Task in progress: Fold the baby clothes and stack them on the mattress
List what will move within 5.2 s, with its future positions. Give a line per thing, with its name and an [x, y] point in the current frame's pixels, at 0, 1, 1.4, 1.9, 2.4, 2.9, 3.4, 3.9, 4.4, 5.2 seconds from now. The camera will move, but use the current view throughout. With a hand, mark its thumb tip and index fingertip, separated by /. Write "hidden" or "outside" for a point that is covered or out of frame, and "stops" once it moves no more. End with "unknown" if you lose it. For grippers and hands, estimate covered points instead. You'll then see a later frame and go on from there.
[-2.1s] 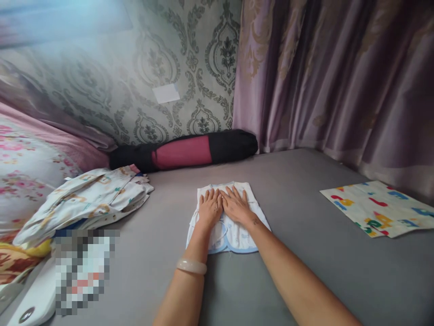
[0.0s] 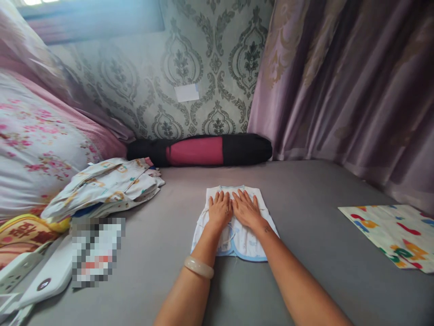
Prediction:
left hand: [230, 201]/[228, 193] [201, 196]/[203, 194] [197, 197]/[200, 192] unknown
right hand: [234, 201]/[233, 193] [220, 201]/[226, 191] [219, 201]/[224, 191] [209, 197]/[217, 188] [204, 197]/[210, 188] [200, 200]/[205, 191] [230, 195]/[233, 187] [237, 197]/[242, 188] [250, 196]/[249, 188] [275, 241]/[269, 235]

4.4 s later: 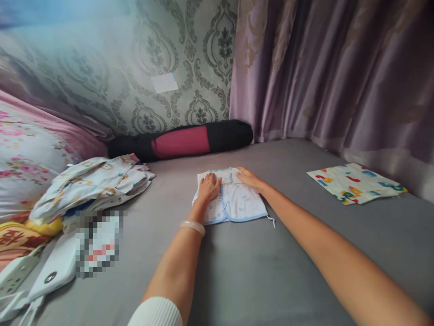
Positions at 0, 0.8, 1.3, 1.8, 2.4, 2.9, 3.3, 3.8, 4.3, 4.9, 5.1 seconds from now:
white baby shirt with blue trim: [227, 195] [228, 197] [229, 198] [226, 193] [225, 182] stops
left hand: [220, 179]/[217, 176] [199, 208]/[194, 200] [203, 222]/[202, 214] [196, 209]/[200, 206] [197, 182]/[198, 180] [198, 178]/[198, 180] [197, 176]/[196, 181] [196, 175]/[196, 180] [195, 173]/[193, 171] [220, 179]/[219, 173] [220, 180]/[219, 174]
right hand: [237, 174]/[236, 168] [260, 204]/[255, 201] [271, 218]/[261, 212] [261, 199]/[257, 200] [250, 172]/[247, 170] [246, 169]/[246, 170] [246, 168]/[246, 170] [244, 167]/[246, 169] [249, 162]/[247, 160] [223, 180]/[219, 173] [223, 180]/[219, 173]

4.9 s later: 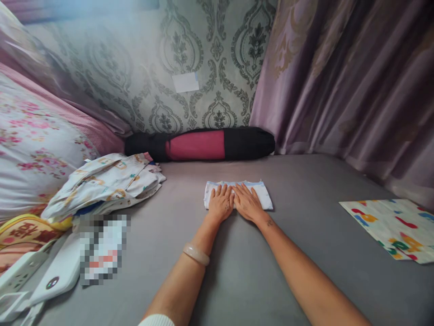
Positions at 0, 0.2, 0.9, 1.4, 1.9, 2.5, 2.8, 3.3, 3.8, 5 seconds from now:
right hand: [236, 196]/[232, 186] [236, 197]/[232, 187] [237, 195]/[233, 187] [238, 194]/[236, 185] [240, 194]/[238, 186] [245, 193]/[246, 184] [245, 193]/[247, 184] [251, 193]/[254, 185] [256, 191]/[260, 183] [248, 193]/[252, 184]

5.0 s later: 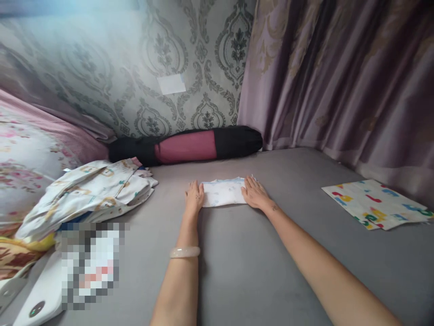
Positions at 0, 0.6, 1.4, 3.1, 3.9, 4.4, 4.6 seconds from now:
left hand: [201, 185]/[198, 181] [196, 184]/[194, 181] [180, 184]/[185, 184] [184, 187]/[186, 183] [225, 190]/[221, 184] [223, 187]/[215, 181] [220, 186]/[216, 183]

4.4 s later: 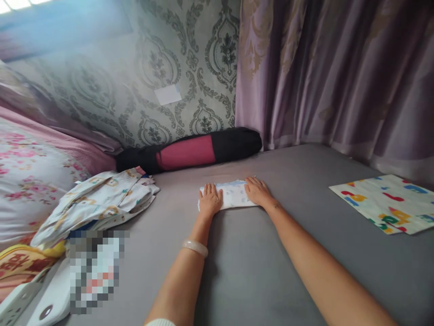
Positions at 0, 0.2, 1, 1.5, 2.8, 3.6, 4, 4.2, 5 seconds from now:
white baby shirt with blue trim: [232, 195] [232, 195] [230, 195] [231, 190] [235, 222] [234, 218] stops
left hand: [221, 191]/[215, 185] [218, 189]/[215, 187] [212, 189]/[214, 185] [211, 184]/[211, 182] [216, 233]/[214, 237] [231, 214]/[228, 202] [229, 214]/[228, 203] [230, 215]/[228, 203] [230, 218]/[226, 205]
right hand: [247, 185]/[245, 181] [247, 184]/[245, 183] [248, 185]/[246, 182] [254, 178]/[248, 174] [270, 221]/[259, 221] [234, 215]/[231, 201] [234, 214]/[230, 200] [233, 216]/[229, 202] [235, 215]/[236, 201]

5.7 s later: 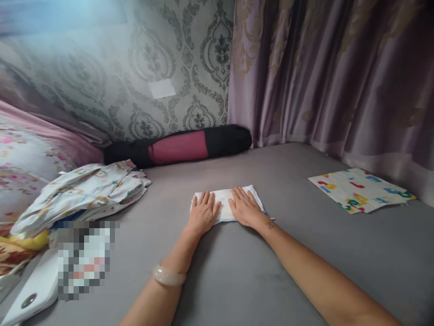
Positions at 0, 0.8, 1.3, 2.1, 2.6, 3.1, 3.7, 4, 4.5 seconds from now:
left hand: [218, 204]/[215, 195] [210, 201]/[207, 193] [208, 197]/[207, 190] [201, 194]/[202, 189] [196, 195]/[199, 190] [192, 194]/[196, 191] [189, 194]/[194, 190] [185, 192]/[190, 188] [187, 190]/[191, 187]
right hand: [232, 200]/[234, 190] [241, 195]/[246, 186] [239, 195]/[243, 184] [226, 200]/[229, 189] [218, 198]/[219, 188] [214, 201]/[216, 191] [203, 206]/[207, 193] [196, 204]/[199, 193] [194, 204]/[196, 193]

